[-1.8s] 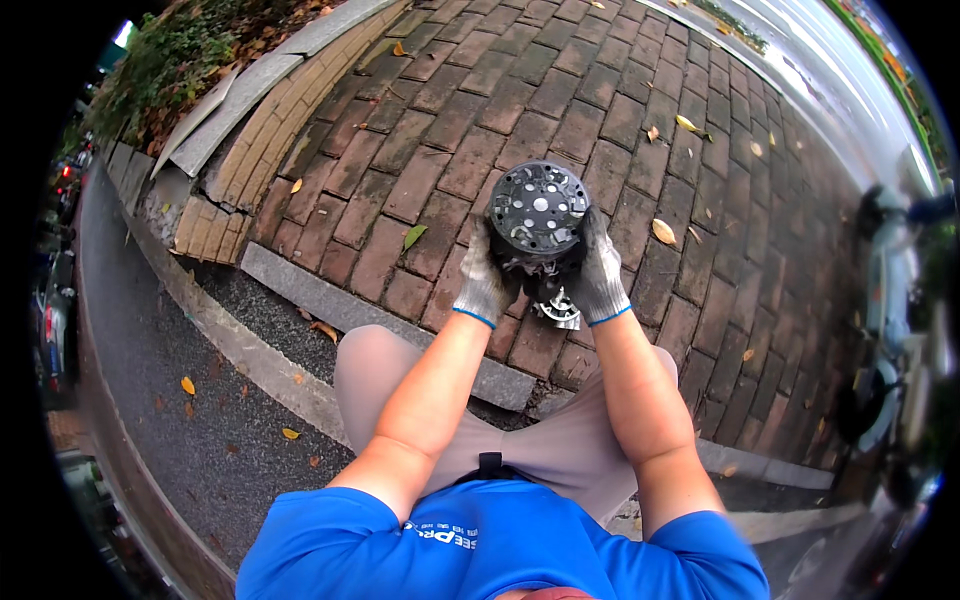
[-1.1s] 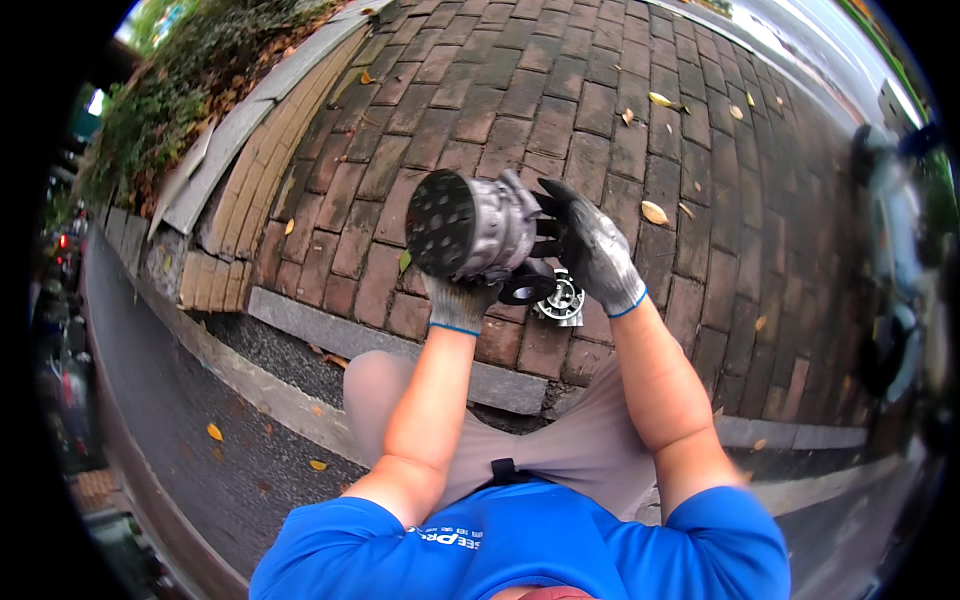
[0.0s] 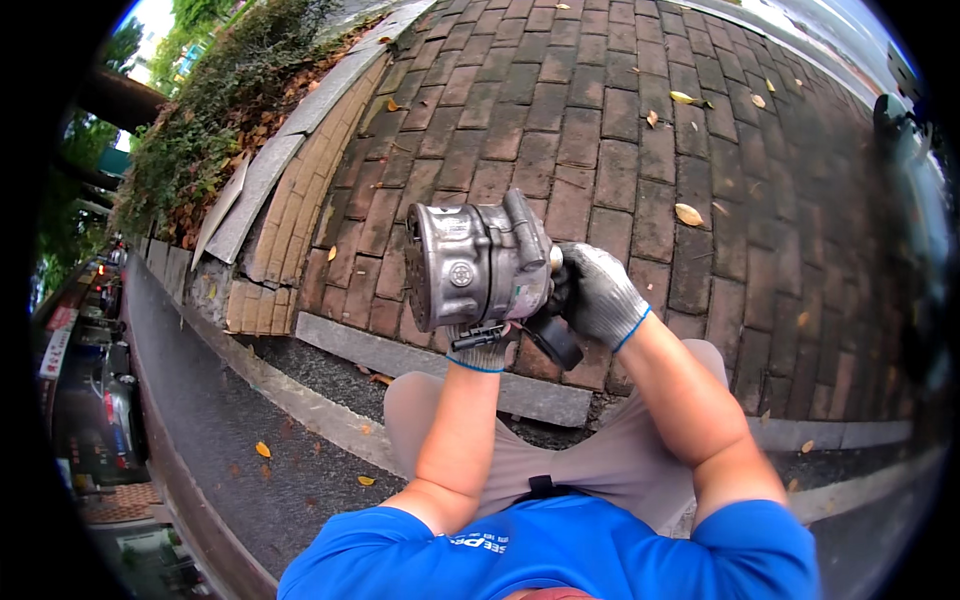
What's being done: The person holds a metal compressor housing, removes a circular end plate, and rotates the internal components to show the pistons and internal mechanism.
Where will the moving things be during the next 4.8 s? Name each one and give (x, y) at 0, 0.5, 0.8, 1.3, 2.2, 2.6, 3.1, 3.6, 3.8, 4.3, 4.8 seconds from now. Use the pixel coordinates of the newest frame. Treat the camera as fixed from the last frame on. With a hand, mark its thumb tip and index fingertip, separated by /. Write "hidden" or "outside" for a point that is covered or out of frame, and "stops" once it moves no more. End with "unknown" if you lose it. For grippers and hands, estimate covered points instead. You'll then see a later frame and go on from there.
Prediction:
metal compressor housing: (480, 265) (467, 248) (474, 258) (458, 254) (462, 255) (461, 252) (475, 252) (508, 253) (524, 253) (546, 261) (513, 237)
left hand: (538, 249)/(522, 210) (513, 248)/(508, 202) (489, 241)/(513, 205) (426, 263)/(477, 225) (453, 260)/(490, 217) (498, 267)/(501, 211) (510, 255)/(516, 208) (449, 262)/(493, 232) (465, 256)/(508, 230) (484, 258)/(516, 243) (462, 247)/(497, 221)
right hand: (556, 249)/(540, 258) (551, 246)/(539, 255) (554, 254)/(537, 264) (549, 246)/(543, 259) (551, 251)/(541, 270) (556, 253)/(544, 264) (558, 255)/(555, 267) (576, 221)/(560, 226) (585, 216)/(564, 226) (591, 226)/(570, 229) (575, 207)/(557, 217)

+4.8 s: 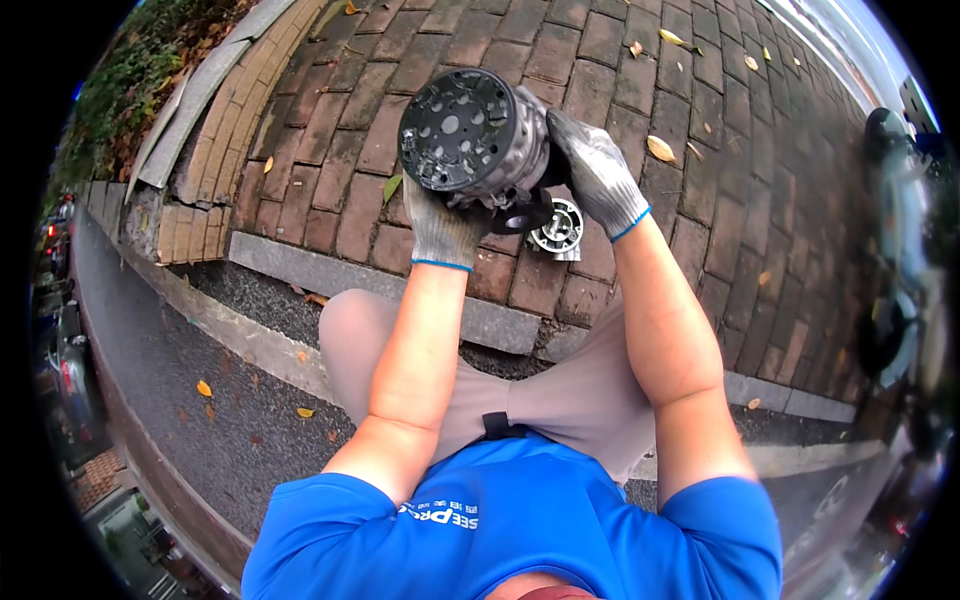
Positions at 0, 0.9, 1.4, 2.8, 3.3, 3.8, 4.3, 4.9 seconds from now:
metal compressor housing: (474, 138) (413, 135) (348, 156) (315, 157) (331, 160) (367, 139) (397, 121) (393, 126)
round metal compressor end cover: (557, 228) (557, 228) (557, 228) (548, 224) (531, 220) (535, 184) outside (418, 16)
left hand: (413, 146)/(457, 119) (361, 161)/(405, 117) (306, 183)/(335, 127) (271, 210)/(304, 169) (280, 208)/(311, 161) (306, 183)/(337, 144) (332, 163)/(359, 126) (329, 166)/(359, 128)
right hand: (554, 111)/(528, 121) (597, 178)/(597, 171) (586, 285)/(591, 269) (561, 241)/(579, 238) (571, 226)/(570, 230) (592, 180)/(589, 177) (668, 57)/(669, 40) (624, 46)/(625, 29)

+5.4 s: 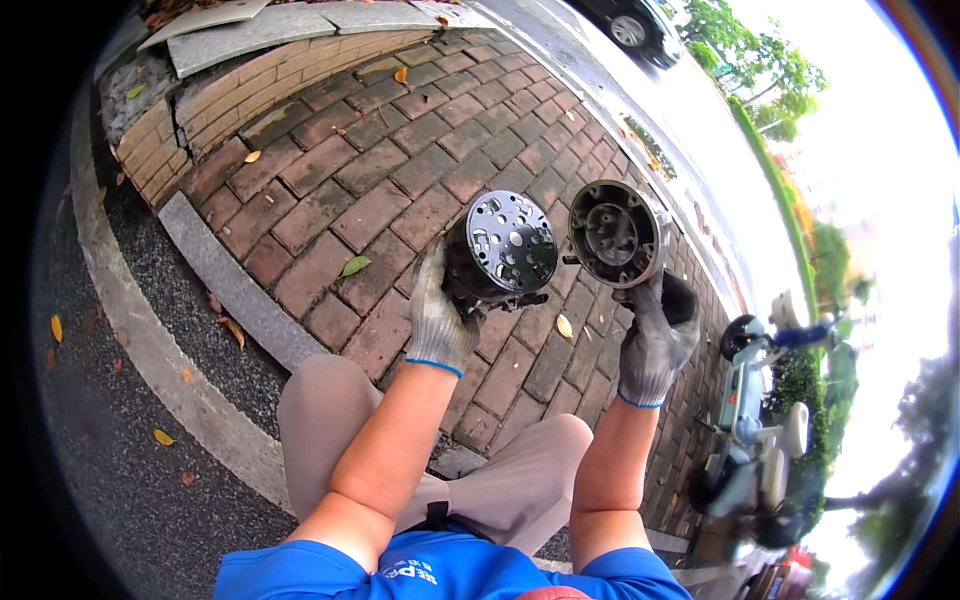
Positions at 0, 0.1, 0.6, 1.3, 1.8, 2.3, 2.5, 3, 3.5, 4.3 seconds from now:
metal compressor housing: (501, 250) (500, 251) (506, 252) (496, 252) (483, 255) (484, 255) (483, 253) (475, 258) (479, 296) (470, 298)
round metal compressor end cover: (615, 234) (606, 231) (585, 220) (555, 220) (528, 227) (523, 229) (522, 226) (509, 224) (515, 246) (499, 265)
left hand: (433, 244)/(456, 230) (435, 244)/(457, 230) (441, 246)/(457, 234) (447, 240)/(445, 239) (448, 239)/(445, 239) (447, 239)/(446, 240) (447, 238)/(446, 239) (436, 241)/(447, 234) (430, 235)/(466, 222) (437, 243)/(476, 233)
right hand: (647, 282)/(655, 270) (639, 278)/(650, 265) (611, 266)/(631, 244) (578, 273)/(597, 250) (544, 288)/(552, 263) (533, 292)/(544, 264) (532, 291)/(543, 260) (532, 302)/(535, 271) (530, 192)/(532, 162) (475, 247)/(524, 213)

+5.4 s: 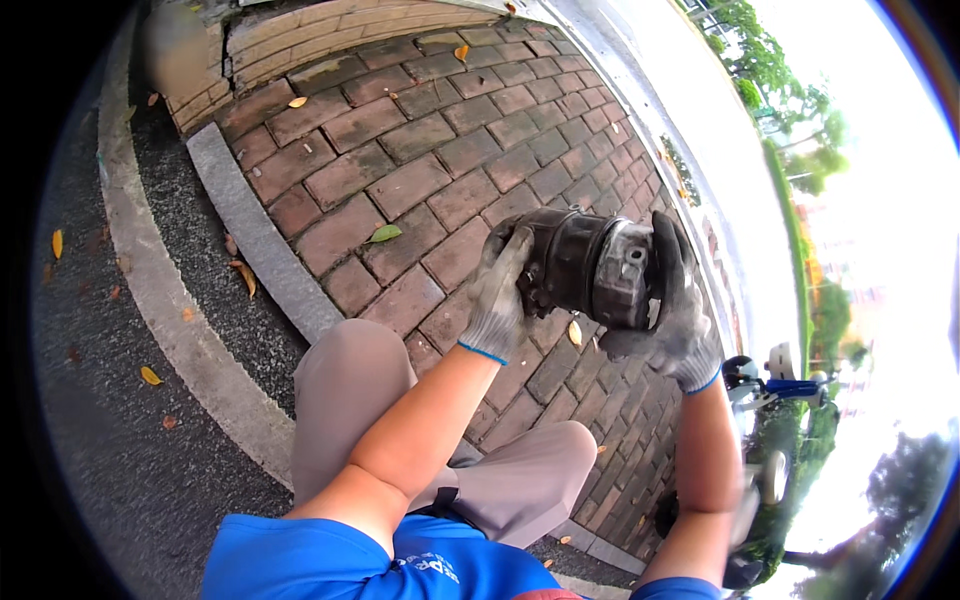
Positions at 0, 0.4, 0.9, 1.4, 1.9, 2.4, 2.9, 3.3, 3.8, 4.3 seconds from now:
metal compressor housing: (555, 259) (559, 253) (555, 249) (546, 260) (533, 261) (530, 270) (533, 288) (528, 295) (529, 306) (514, 344)
round metal compressor end cover: (624, 276) (627, 279) (627, 270) (608, 251) (581, 250) (584, 277) (585, 277) (584, 303) (553, 347) (544, 389)
left hand: (517, 232)/(532, 218) (539, 239)/(537, 208) (531, 235)/(522, 203) (524, 232)/(518, 225) (499, 238)/(517, 233) (508, 240)/(540, 233) (513, 255)/(543, 252) (506, 266)/(523, 262) (525, 284)/(529, 265) (489, 328)/(486, 313)
right hand: (606, 339)/(660, 219) (598, 338)/(675, 223) (606, 326)/(671, 201) (602, 283)/(626, 190) (577, 253)/(599, 182) (624, 172)/(648, 141) (682, 170)/(672, 149) (614, 259)/(603, 234) (580, 345)/(564, 316) (557, 399)/(547, 357)

